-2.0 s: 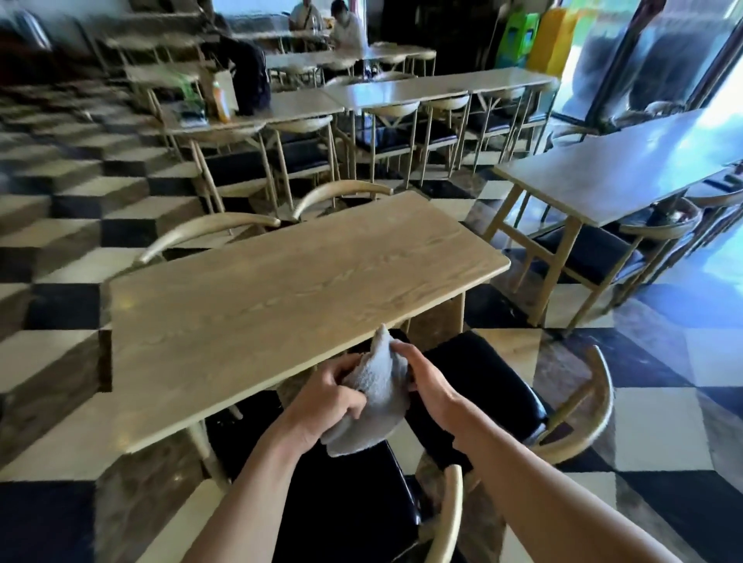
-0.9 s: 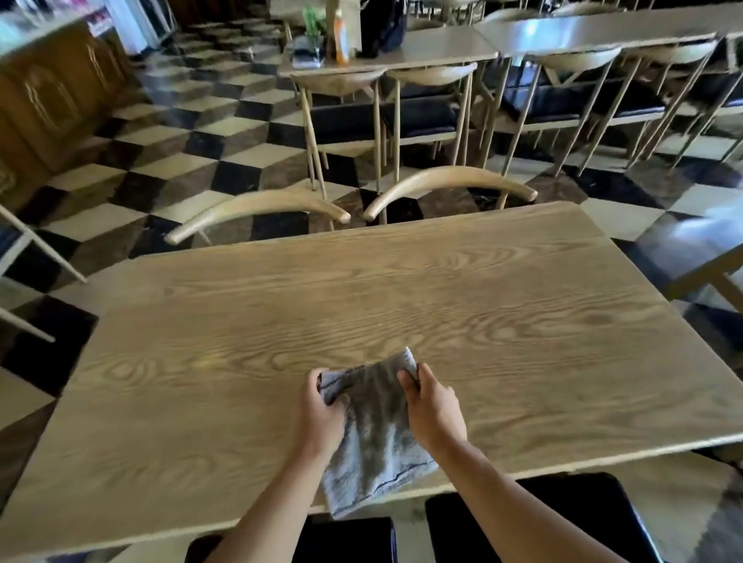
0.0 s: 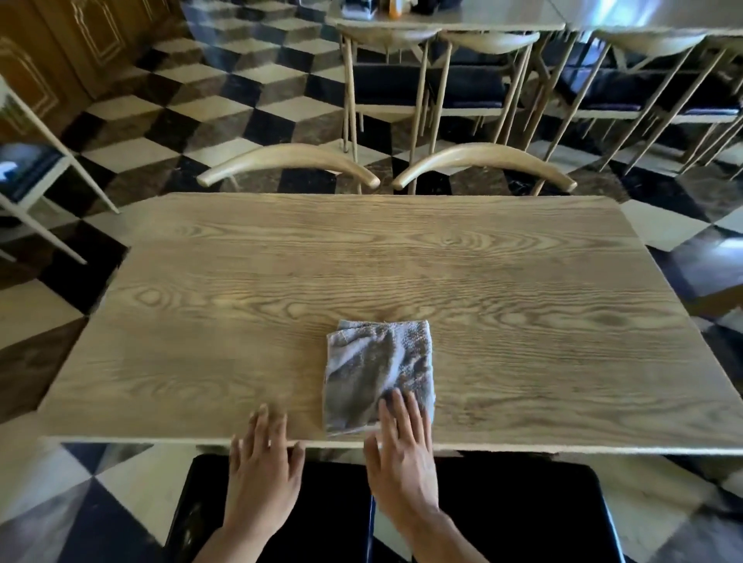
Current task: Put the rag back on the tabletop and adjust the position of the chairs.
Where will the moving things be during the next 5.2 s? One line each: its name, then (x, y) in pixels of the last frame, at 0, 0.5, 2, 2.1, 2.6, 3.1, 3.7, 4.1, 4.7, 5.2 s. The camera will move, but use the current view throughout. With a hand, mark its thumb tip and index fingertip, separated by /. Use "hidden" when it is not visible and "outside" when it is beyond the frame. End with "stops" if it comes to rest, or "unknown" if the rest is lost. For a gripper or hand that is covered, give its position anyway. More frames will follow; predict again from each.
wooden chair with black seat: (304, 528) (304, 528) (301, 552) (302, 552) (292, 556) (295, 493) (282, 475) (279, 472) (265, 433) (265, 433)
left hand: (304, 441)/(286, 413) outside outside outside outside outside (100, 539)/(97, 537) (106, 522)/(100, 530) outside outside
right hand: (370, 434)/(380, 406) outside outside outside outside outside (303, 561)/(312, 555) (307, 546)/(321, 540) outside outside

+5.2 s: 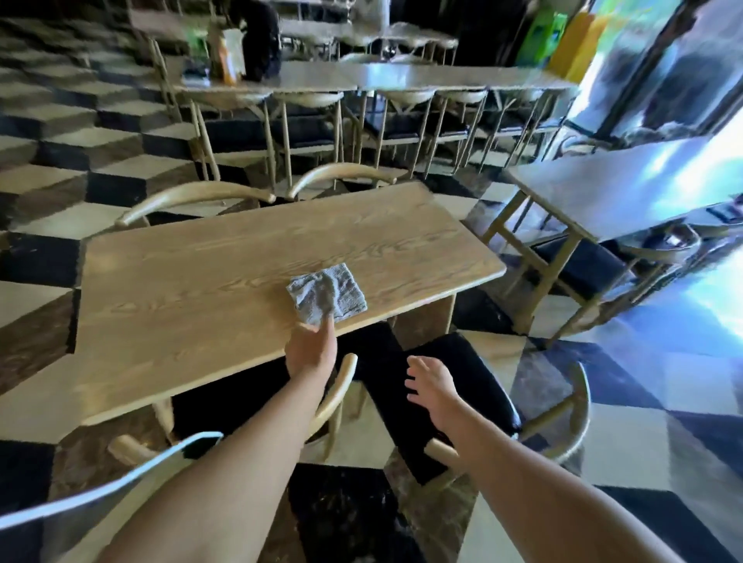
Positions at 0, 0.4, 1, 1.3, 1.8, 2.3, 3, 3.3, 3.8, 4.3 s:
wooden chair with black seat: (455, 395) (455, 395) (455, 395) (455, 395) (455, 395) (449, 395) (448, 398) (448, 400) (434, 393) (413, 367)
left hand: (325, 312)/(324, 336) (533, 265)/(509, 287) (516, 354)/(495, 347) (493, 360)/(471, 357) (464, 395)/(439, 397) (486, 439)/(463, 454) (459, 447)/(446, 468) (467, 450)/(451, 462) (442, 431)/(424, 443) (414, 387)/(395, 393)
right hand: (411, 359)/(411, 371) (548, 355)/(533, 360) (620, 379)/(625, 381) (589, 382)/(585, 375) (571, 382)/(566, 374) (565, 391)/(558, 378) (571, 390)/(577, 389) (576, 396)/(575, 393) (554, 381)/(551, 376) (517, 345)/(515, 345)

